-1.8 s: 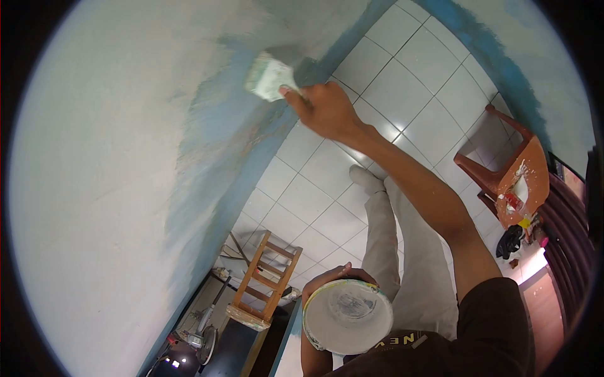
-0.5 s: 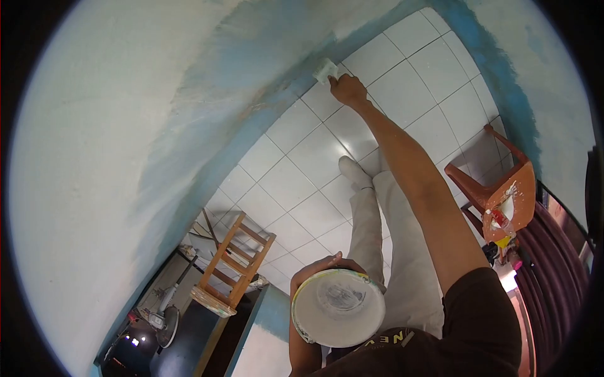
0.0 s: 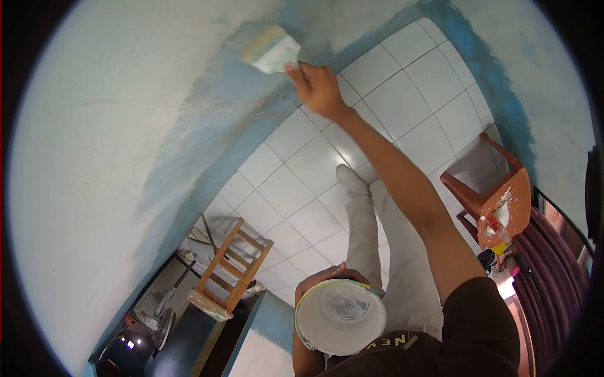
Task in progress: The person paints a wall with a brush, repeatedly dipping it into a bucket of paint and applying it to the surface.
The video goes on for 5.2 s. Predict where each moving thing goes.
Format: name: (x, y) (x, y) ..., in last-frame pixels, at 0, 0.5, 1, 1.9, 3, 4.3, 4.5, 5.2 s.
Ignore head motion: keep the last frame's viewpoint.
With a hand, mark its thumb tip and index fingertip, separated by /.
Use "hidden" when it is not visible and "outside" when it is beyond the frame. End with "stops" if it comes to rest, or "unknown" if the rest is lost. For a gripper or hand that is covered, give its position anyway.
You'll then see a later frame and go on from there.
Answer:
wide paint brush: (276, 53) (340, 164) hidden outside outside (532, 349) (551, 336) (541, 348)
white paint bucket: (340, 316) (340, 355) outside (343, 376) (353, 372) (537, 315) (549, 308) (538, 324)
left hand: (344, 272)/(357, 281) (346, 308)/(359, 310) outside/(366, 368) outside/(395, 359) outside/(422, 347) unknown
right hand: (289, 74)/(299, 88) (353, 176)/(367, 193) unknown

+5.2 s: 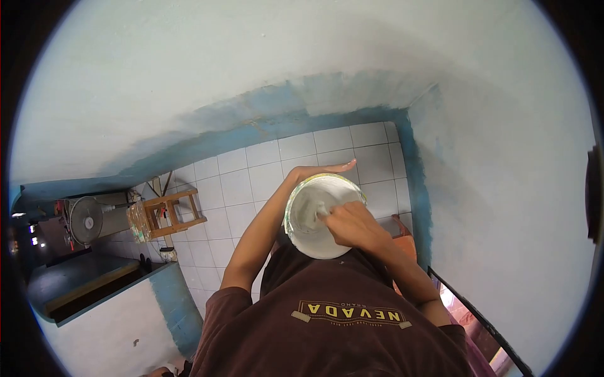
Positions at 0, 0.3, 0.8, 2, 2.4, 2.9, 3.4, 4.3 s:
wide paint brush: (319, 213) (327, 213) (328, 221) (260, 201) (260, 196) (257, 203) (249, 207) (310, 104)
white paint bucket: (325, 216) (327, 217) (332, 218) (273, 209) (269, 203) (276, 206) (251, 196) (256, 202)
left hand: (352, 161)/(346, 178) (354, 161)/(350, 186) (338, 187)/(357, 184) (293, 168)/(303, 180) (286, 165)/(298, 174) (296, 172)/(308, 179) (268, 170)/(280, 177) (273, 177)/(277, 195)
right hand: (335, 223)/(326, 219) (346, 227)/(343, 226) (342, 229)/(334, 224) (268, 216)/(272, 212) (265, 204)/(278, 205) (264, 202)/(269, 202) (259, 210)/(272, 213) (311, 113)/(313, 121)

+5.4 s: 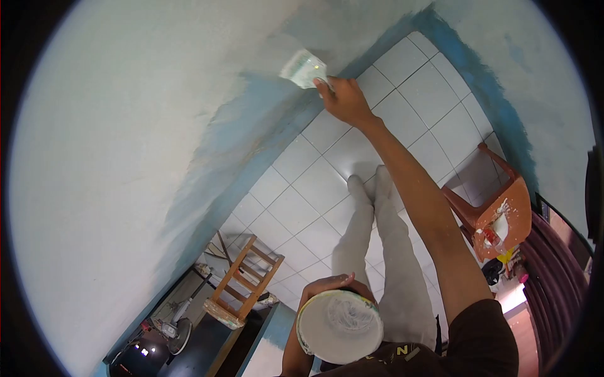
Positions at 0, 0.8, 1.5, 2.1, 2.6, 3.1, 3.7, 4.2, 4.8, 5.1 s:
wide paint brush: (308, 71) (322, 76) (302, 73) (287, 41) (335, 67) (340, 63) (320, 37) (317, 65) (336, 92) (296, 74)
white paint bucket: (340, 326) (340, 305) (339, 305) (340, 316) (344, 308) (343, 309) (324, 306) (322, 309) (322, 310) (324, 314)
left hand: (351, 277)/(366, 291) (345, 262)/(362, 268) (348, 260)/(362, 268) (348, 265)/(363, 276) (346, 263)/(361, 273) (352, 258)/(365, 276) (332, 259)/(344, 267) (324, 259)/(342, 284) (320, 264)/(337, 281) (328, 273)/(342, 280)
right hand: (316, 83)/(327, 93) (329, 85)/(334, 91) (314, 84)/(320, 95) (311, 67)/(326, 86) (341, 74)/(352, 91) (344, 72)/(351, 85) (331, 51)/(343, 72) (329, 81)/(347, 102) (335, 94)/(345, 104) (312, 93)/(327, 112)

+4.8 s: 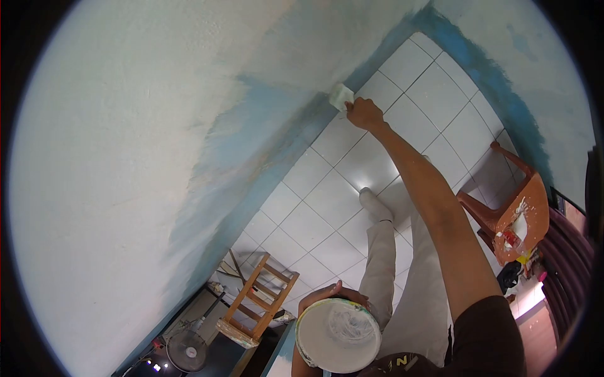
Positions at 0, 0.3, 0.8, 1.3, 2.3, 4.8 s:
wide paint brush: (343, 98) (296, 76) (332, 92) (304, 80) (349, 73) outside
white paint bucket: (338, 336) (341, 340) (345, 338) (346, 343) (384, 330) hidden
left hand: (335, 286)/(354, 303) (344, 296)/(359, 302) (350, 292)/(366, 294) (354, 296)/(371, 301) (381, 276)/(398, 285) unknown
right hand: (341, 100)/(353, 110) (316, 95)/(334, 117) (333, 98)/(345, 110) (316, 90)/(325, 101) (353, 75)/(364, 89) (371, 15)/(389, 46)

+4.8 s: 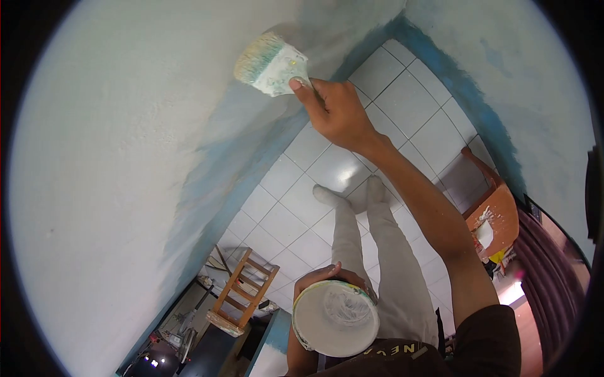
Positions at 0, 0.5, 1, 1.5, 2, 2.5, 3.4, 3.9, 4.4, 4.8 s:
wide paint brush: (277, 69) (321, 84) (268, 79) (290, 117) (234, 134) (291, 120) (303, 107) (282, 94) (278, 91) (309, 80)
white paint bucket: hidden (333, 317) (319, 321) (301, 321) (287, 329) (300, 323) (299, 323) (297, 319) (312, 326) (339, 321)
right hand: (296, 88)/(316, 109) (321, 88)/(332, 103) (282, 92)/(296, 104) (296, 122)/(309, 130) (251, 149)/(262, 153) (294, 126)/(304, 134) (307, 112)/(318, 124) (288, 103)/(298, 111) (287, 106)/(308, 127) (316, 87)/(323, 94)

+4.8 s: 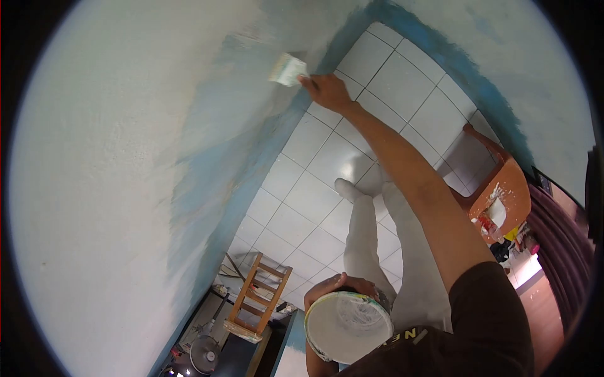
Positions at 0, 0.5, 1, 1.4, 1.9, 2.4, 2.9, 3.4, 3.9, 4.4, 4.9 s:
wide paint brush: (292, 72) (236, 72) (320, 74) (239, 59) (293, 67) (303, 71) (241, 76) (306, 77) (247, 70) (288, 55) (330, 68)
white paint bucket: (349, 326) (371, 329) (354, 329) (369, 322) (364, 320) (368, 309) (372, 312) (361, 308) (374, 323) (373, 312) (381, 314)
left hand: (338, 280)/(351, 277) (355, 288)/(369, 284) (344, 284)/(360, 281) (350, 278)/(367, 275) (335, 269)/(355, 268) (334, 261)/(352, 261) (348, 267)/(366, 268) (341, 265)/(359, 268) (344, 277)/(365, 280) (366, 256)/(385, 270) (374, 260)/(394, 269)
right hand: (299, 78)/(309, 85) (257, 94)/(283, 106) (318, 74)/(332, 87) (265, 79)/(291, 93) (297, 79)/(309, 92) (305, 75)/(316, 84) (265, 88)/(288, 107) (309, 86)/(318, 94) (265, 78)/(280, 90) (294, 57)/(313, 78) (327, 67)/(337, 81)

